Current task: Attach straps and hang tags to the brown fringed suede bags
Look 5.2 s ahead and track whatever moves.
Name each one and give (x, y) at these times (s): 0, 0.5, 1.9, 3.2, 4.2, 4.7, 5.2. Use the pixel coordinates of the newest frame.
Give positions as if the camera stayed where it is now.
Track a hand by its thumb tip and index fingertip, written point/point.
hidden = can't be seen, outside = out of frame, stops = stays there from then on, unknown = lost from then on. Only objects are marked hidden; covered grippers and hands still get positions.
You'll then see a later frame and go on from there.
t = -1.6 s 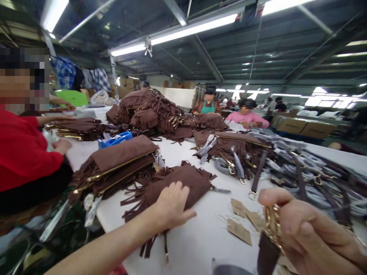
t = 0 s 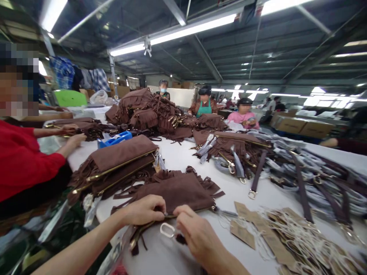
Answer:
brown fringed suede bag: (175, 194) (170, 198) (166, 199) (165, 201) (178, 193) (185, 191) (188, 190)
coiled wrapped strap with gold clasps: (175, 235) (231, 252) (239, 247) (238, 247) (242, 261) (244, 259) (227, 254)
left hand: (162, 218)/(164, 219) (208, 222)/(213, 219) (206, 204)/(215, 206) (209, 201)/(212, 199) (194, 214)/(195, 216) (169, 228)/(177, 235) (173, 194)/(184, 195)
right hand: (183, 224)/(179, 232) (226, 206)/(227, 218) (226, 208)/(230, 219) (220, 199)/(218, 207) (217, 206)/(213, 211) (224, 201)/(222, 206) (203, 212)/(204, 223)

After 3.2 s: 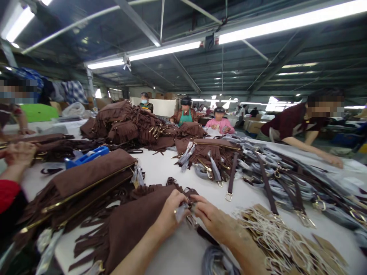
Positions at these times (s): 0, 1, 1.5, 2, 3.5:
brown fringed suede bag: (140, 222) (155, 209) (163, 206) (165, 204) (164, 201)
coiled wrapped strap with gold clasps: (214, 257) (221, 271) (223, 269) (203, 268) (202, 272)
left hand: (186, 212)/(189, 209) (170, 230)/(171, 232) (143, 253)/(153, 259) (149, 211)/(162, 210) (180, 207)/(193, 211)
right hand: (197, 208)/(195, 217) (196, 216)/(192, 222) (202, 209)/(200, 215) (181, 225)/(182, 237) (184, 229)/(178, 234)

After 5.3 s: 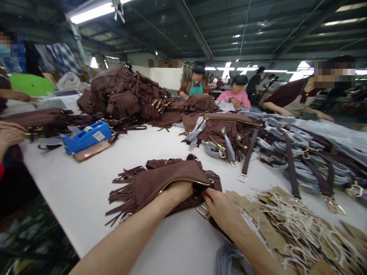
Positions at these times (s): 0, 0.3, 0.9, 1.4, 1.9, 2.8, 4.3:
coiled wrapped strap with gold clasps: (229, 257) (232, 265) (231, 269) (227, 264) (225, 253) (213, 237) (218, 241)
left hand: (192, 182)/(200, 175) (188, 180)/(197, 173) (189, 180)/(197, 175) (189, 183)/(197, 181) (205, 204)/(202, 206) (208, 197)/(202, 197) (201, 187)/(199, 193)
right hand: (207, 194)/(201, 199) (207, 195)/(203, 200) (206, 194)/(202, 197) (202, 189)/(197, 190) (208, 175)/(203, 177) (207, 185)/(203, 188) (205, 185)/(201, 189)

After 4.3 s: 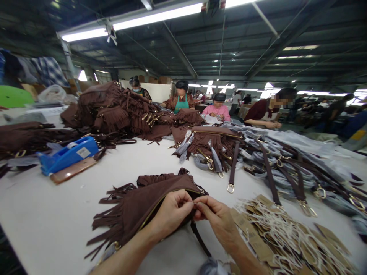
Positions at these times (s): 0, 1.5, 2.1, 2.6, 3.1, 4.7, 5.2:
brown fringed suede bag: (152, 203) (162, 205) (172, 213) (153, 234) (154, 232) (134, 206) (142, 197)
left hand: (192, 203)/(190, 209) (158, 221)/(173, 198) (154, 215)/(166, 210) outside outside (96, 254)/(105, 230) (123, 239)/(145, 219)

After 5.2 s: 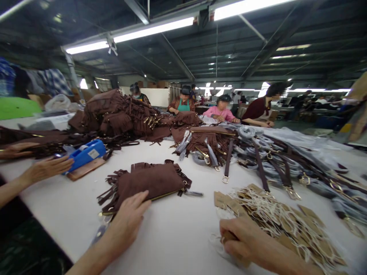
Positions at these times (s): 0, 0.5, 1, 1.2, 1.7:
kraft hang tag with white string: (236, 249) (215, 229) (203, 231) (199, 232) (190, 233)
left hand: (134, 217)/(152, 203) (182, 245)/(185, 249) (161, 254)/(166, 267) (153, 257)/(158, 272) (107, 225)/(108, 215)
right hand: (231, 244)/(229, 246) (203, 222)/(199, 225) (175, 252)/(164, 231) (156, 262)/(148, 231) (182, 203)/(179, 204)

